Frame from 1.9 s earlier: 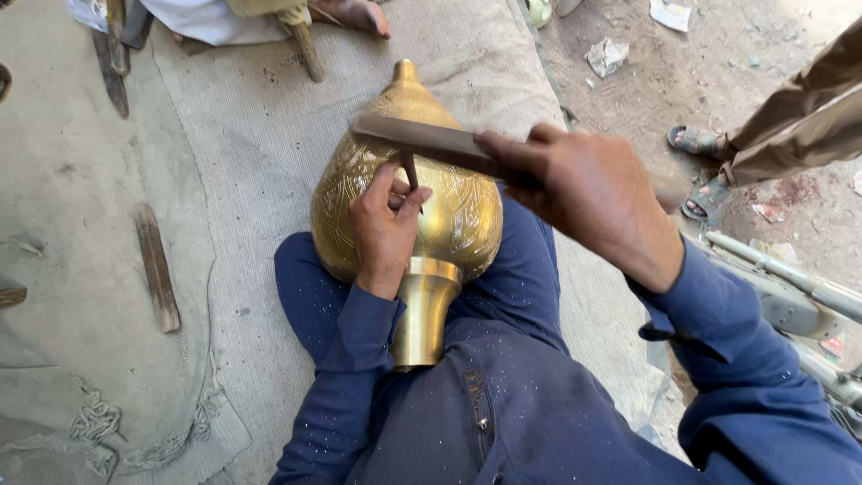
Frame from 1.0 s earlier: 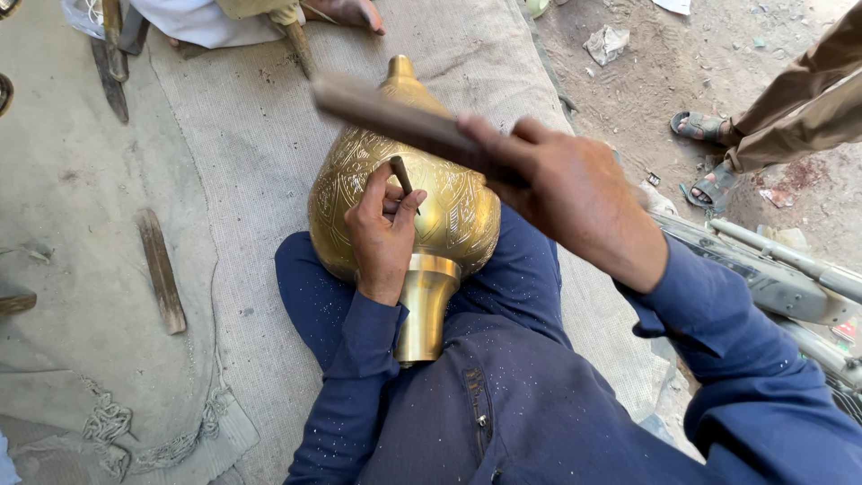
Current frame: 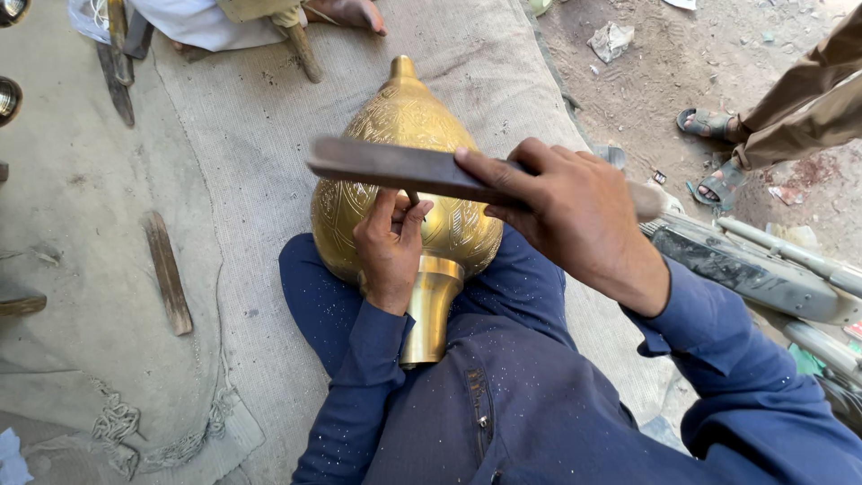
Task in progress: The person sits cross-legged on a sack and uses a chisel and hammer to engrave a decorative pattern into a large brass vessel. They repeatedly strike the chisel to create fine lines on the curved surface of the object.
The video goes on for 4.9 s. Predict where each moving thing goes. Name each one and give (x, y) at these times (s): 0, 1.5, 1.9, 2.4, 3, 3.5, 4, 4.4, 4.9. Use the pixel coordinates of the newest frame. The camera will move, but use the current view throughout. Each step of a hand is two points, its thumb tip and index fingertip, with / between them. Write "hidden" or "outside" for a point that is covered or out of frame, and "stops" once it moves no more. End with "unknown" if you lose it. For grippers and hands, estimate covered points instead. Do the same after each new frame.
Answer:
small metal chisel: (414, 201) (444, 165) (450, 166) (451, 170) (458, 174) (462, 174) (463, 177) (465, 180) (463, 189)
wooden bar mallet: (482, 179) (542, 231) (558, 176) (569, 161) (558, 189) (562, 199) (576, 206) (560, 215) (568, 224)
left hand: (430, 205)/(407, 170) (453, 182)/(450, 136) (454, 184)/(459, 138) (456, 189)/(461, 146) (460, 197)/(469, 152) (462, 198)/(470, 153) (463, 201)/(472, 159) (462, 206)/(475, 163) (457, 214)/(477, 173)
right hand: (482, 211)/(456, 154) (517, 254)/(536, 234) (548, 203)/(562, 175) (547, 187)/(564, 166) (545, 214)/(562, 192) (538, 224)/(558, 206) (543, 223)/(562, 219) (545, 238)/(564, 226) (541, 245)/(559, 236)

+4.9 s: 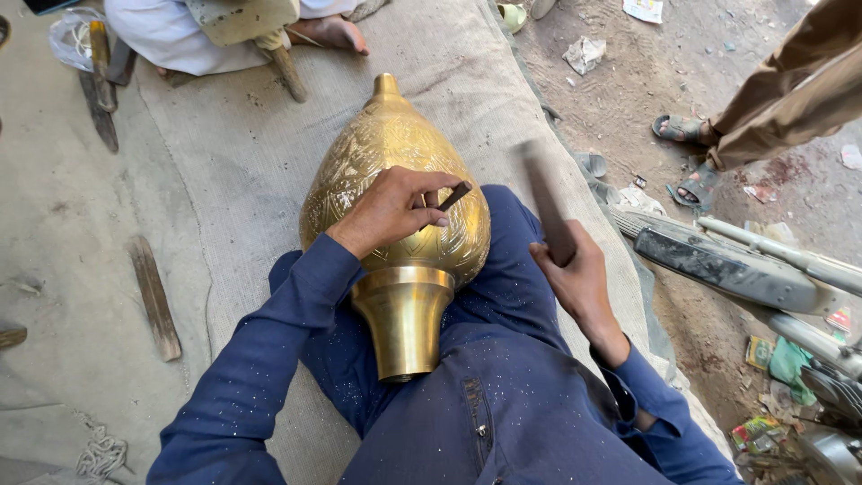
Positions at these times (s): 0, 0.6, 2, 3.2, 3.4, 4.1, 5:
small metal chisel: (451, 199) (456, 201) (450, 214) (441, 175) (443, 176) (446, 180) (450, 184)
wooden bar mallet: (555, 229) (559, 236) (573, 259) (558, 183) (557, 198) (557, 205) (550, 215)
left hand: (447, 225)/(463, 183) (452, 225)/(469, 182) (442, 233)/(462, 200) (446, 193)/(448, 151) (447, 195)/(451, 154) (447, 201)/(453, 155) (449, 208)/(455, 166)
right hand: (531, 251)/(547, 242) (537, 251)/(561, 241) (538, 258)/(557, 255) (537, 218)/(544, 152) (534, 230)/(535, 164) (532, 234)/(541, 169) (529, 248)/(543, 184)

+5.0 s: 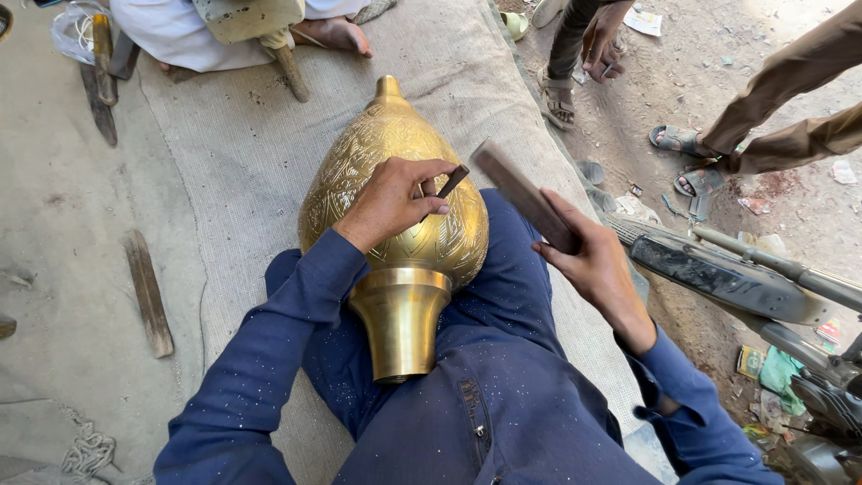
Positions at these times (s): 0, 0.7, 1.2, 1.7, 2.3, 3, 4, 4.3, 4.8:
small metal chisel: (448, 186) (451, 192) (453, 195) (455, 206) (399, 170) (400, 168) (400, 184) (400, 182) (402, 189)
wooden bar mallet: (547, 220) (547, 229) (564, 241) (581, 252) (534, 212) (517, 125) (535, 146) (516, 137) (502, 140)
left hand: (447, 210)/(454, 168) (448, 217)/(460, 175) (449, 220)/(464, 178) (448, 226)/(466, 189) (414, 181)/(396, 139) (413, 182)/(395, 146) (416, 194)/(394, 159) stops
right hand: (526, 252)/(541, 189) (529, 263)/(551, 205) (538, 263)/(573, 214) (546, 266)/(591, 222) (518, 236)/(516, 179) (495, 160)/(458, 91) (505, 182)/(466, 120) (487, 176)/(460, 97) (485, 185)/(459, 91)

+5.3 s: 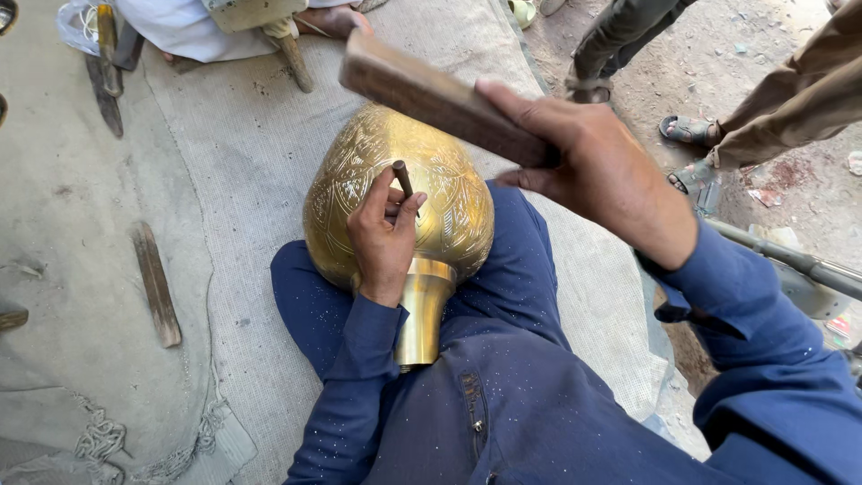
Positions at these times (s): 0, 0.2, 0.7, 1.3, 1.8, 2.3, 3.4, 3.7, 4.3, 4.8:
small metal chisel: (407, 186) (392, 186) (399, 169) (413, 164) (456, 183) (454, 178) (454, 181) (457, 200) (456, 180) (456, 181)
wooden bar mallet: (512, 135) (539, 169) (528, 166) (558, 124) (576, 226) (569, 229) (560, 231) (571, 257) (551, 246) (567, 230)
left hand: (421, 196)/(398, 164) (407, 192)/(383, 164) (415, 177)/(385, 146) (428, 177)/(409, 135) (449, 203)/(472, 167) (448, 197)/(468, 161) (447, 206)/(467, 168) (442, 216)/(472, 189) (446, 199)/(474, 171) (445, 203)/(465, 171)
right hand: (497, 187)/(477, 81) (519, 201)/(499, 123) (504, 182)/(475, 126) (532, 158)/(499, 84) (542, 245)/(592, 194) (538, 243)/(588, 191) (530, 252)/(564, 197) (529, 269)/(577, 224) (520, 248)/(564, 206) (532, 229)/(554, 206)

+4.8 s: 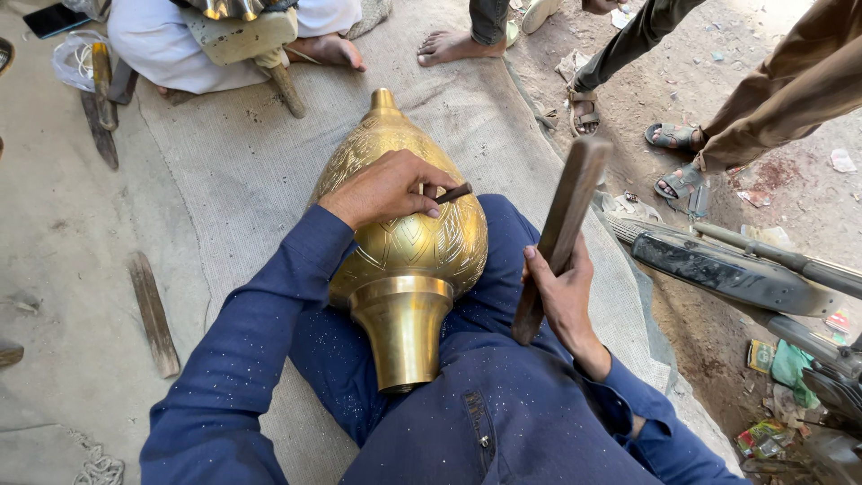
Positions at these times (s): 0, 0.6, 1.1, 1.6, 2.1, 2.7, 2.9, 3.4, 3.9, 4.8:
small metal chisel: (448, 197) (422, 176) (390, 180) (381, 187) (381, 184) (386, 173) (396, 183) (395, 183) (384, 190) (394, 184)
wooden bar mallet: (560, 240) (537, 159) (500, 110) (528, 135) (472, 96) (567, 129) (536, 179) (522, 115) (491, 125) (536, 115)
left hand: (439, 219)/(457, 186) (433, 195)/(430, 158) (408, 191)/(392, 169) (399, 191)/(364, 162) (403, 188)/(374, 164) (403, 177)/(379, 141) (415, 186)/(392, 147) (411, 192)/(386, 152) (404, 197)/(373, 170) (413, 191)/(380, 158)
right hand: (526, 240)/(546, 217) (520, 195)/(515, 130) (471, 135)/(435, 55) (491, 157)/(444, 108) (464, 129)/(409, 59) (529, 168)/(489, 106) (512, 206)/(478, 144) (511, 138)/(476, 71) (480, 156)/(430, 75) (494, 155)/(444, 93)

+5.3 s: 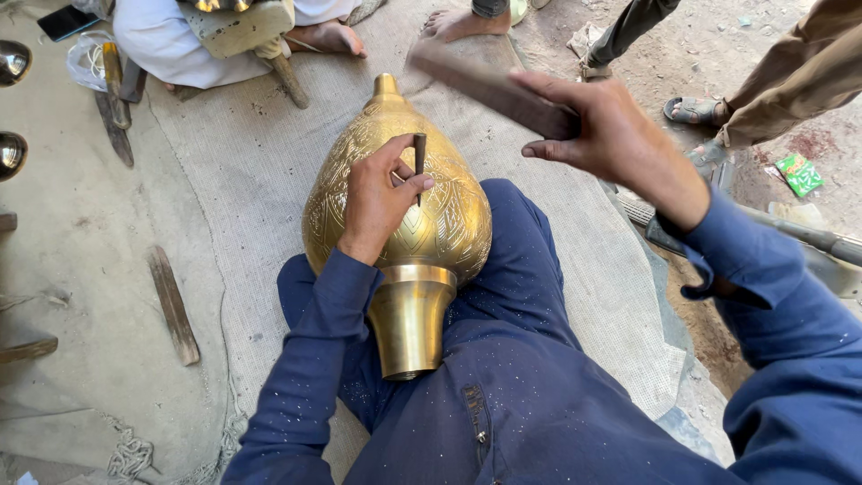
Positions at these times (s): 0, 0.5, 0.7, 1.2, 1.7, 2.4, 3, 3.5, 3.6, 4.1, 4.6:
small metal chisel: (419, 166) (445, 175) (454, 185) (454, 179) (454, 183) (427, 167) (409, 172) (399, 179) (394, 181) (384, 192) (392, 183)
wooden bar mallet: (539, 112) (576, 190) (587, 222) (538, 259) (559, 236) (566, 146) (554, 141) (541, 129) (506, 116) (522, 139) (505, 116)
left hand: (434, 180)/(420, 132) (447, 194)/(461, 150) (449, 207)/(472, 167) (448, 200)/(475, 162) (448, 205)/(476, 167) (436, 186)/(435, 143) (421, 183)/(409, 142) (417, 189)/(394, 153) (412, 190)/(386, 159) (406, 196)/(373, 174) (411, 188)/(379, 162)
right hand: (526, 155)/(512, 70) (547, 224)/(578, 153) (549, 241)/(583, 199) (516, 276)/(543, 219) (527, 245)/(560, 206) (526, 184)/(550, 108) (532, 170)/(503, 119) (514, 165)/(469, 102) (491, 154)/(450, 70) (482, 166)/(430, 118) (493, 151)/(443, 80)

